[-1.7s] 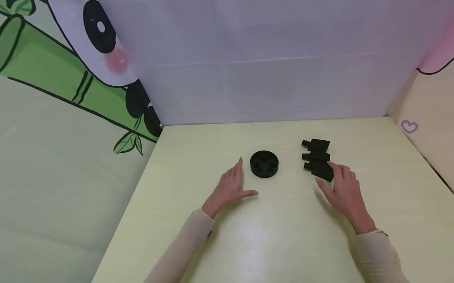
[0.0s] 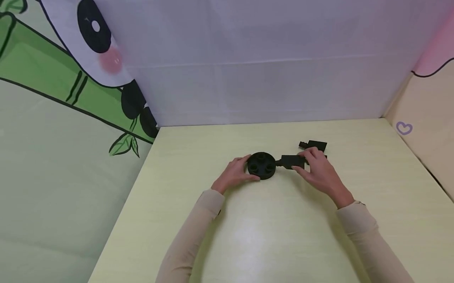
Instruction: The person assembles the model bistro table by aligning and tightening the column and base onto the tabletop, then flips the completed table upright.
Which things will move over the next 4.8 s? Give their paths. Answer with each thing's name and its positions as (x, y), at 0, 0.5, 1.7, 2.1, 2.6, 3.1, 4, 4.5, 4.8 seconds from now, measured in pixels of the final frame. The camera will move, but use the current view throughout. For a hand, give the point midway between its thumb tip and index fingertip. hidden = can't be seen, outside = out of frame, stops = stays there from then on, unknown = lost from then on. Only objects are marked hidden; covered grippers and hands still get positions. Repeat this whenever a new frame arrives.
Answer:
black block leg with threaded tip: (292, 162) (281, 158) (272, 161) (269, 165) (269, 162) (271, 156) stops
right hand: (290, 162) (275, 158) (268, 163) (265, 168) (265, 165) (264, 155) (264, 157) (263, 154) (262, 153)

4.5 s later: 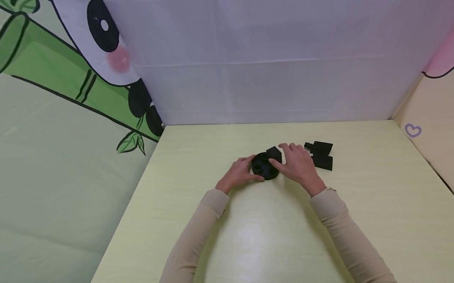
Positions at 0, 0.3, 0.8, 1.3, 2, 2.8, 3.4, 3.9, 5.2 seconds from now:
right hand: (268, 154) (268, 153) (269, 153) (271, 152) (274, 154) (274, 156) (276, 159) stops

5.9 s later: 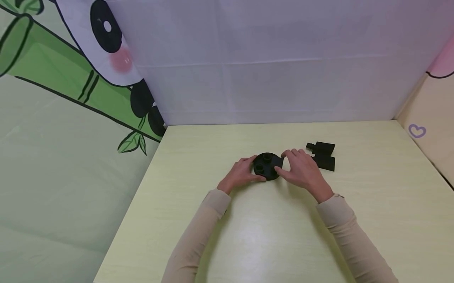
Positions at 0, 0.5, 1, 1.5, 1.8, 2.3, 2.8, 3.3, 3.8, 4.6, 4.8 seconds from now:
right hand: (273, 163) (272, 164) (267, 161) (265, 160) (265, 159) (268, 158) (270, 158) (267, 154) (271, 154) stops

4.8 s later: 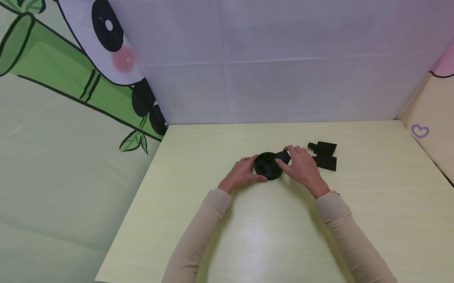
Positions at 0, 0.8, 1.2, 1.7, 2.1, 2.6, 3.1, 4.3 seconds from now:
black block leg with threaded tip: (325, 162) (325, 162) (325, 162) (325, 162) (325, 162) (323, 160) (318, 156) (273, 146)
right hand: (274, 155) (277, 159) (278, 161) (278, 163) (279, 162) (319, 157) (316, 159) (265, 145)

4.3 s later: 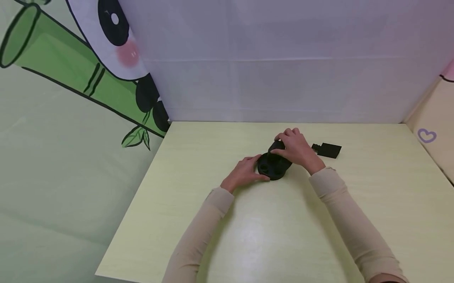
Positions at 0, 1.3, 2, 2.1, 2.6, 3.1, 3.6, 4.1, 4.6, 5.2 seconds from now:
black block leg with threaded tip: (277, 149) (273, 151) (271, 150) (270, 150) (270, 150) (269, 149) (268, 148) stops

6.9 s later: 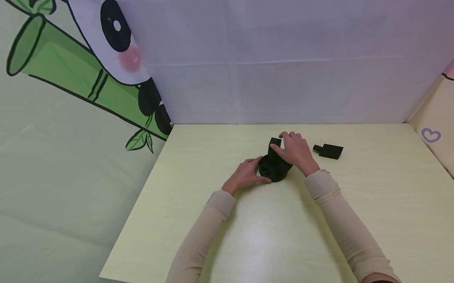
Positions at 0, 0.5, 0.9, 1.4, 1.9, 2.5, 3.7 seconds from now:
right hand: (270, 142) (273, 145) (271, 145) (273, 149) (272, 151) (272, 152) (267, 153)

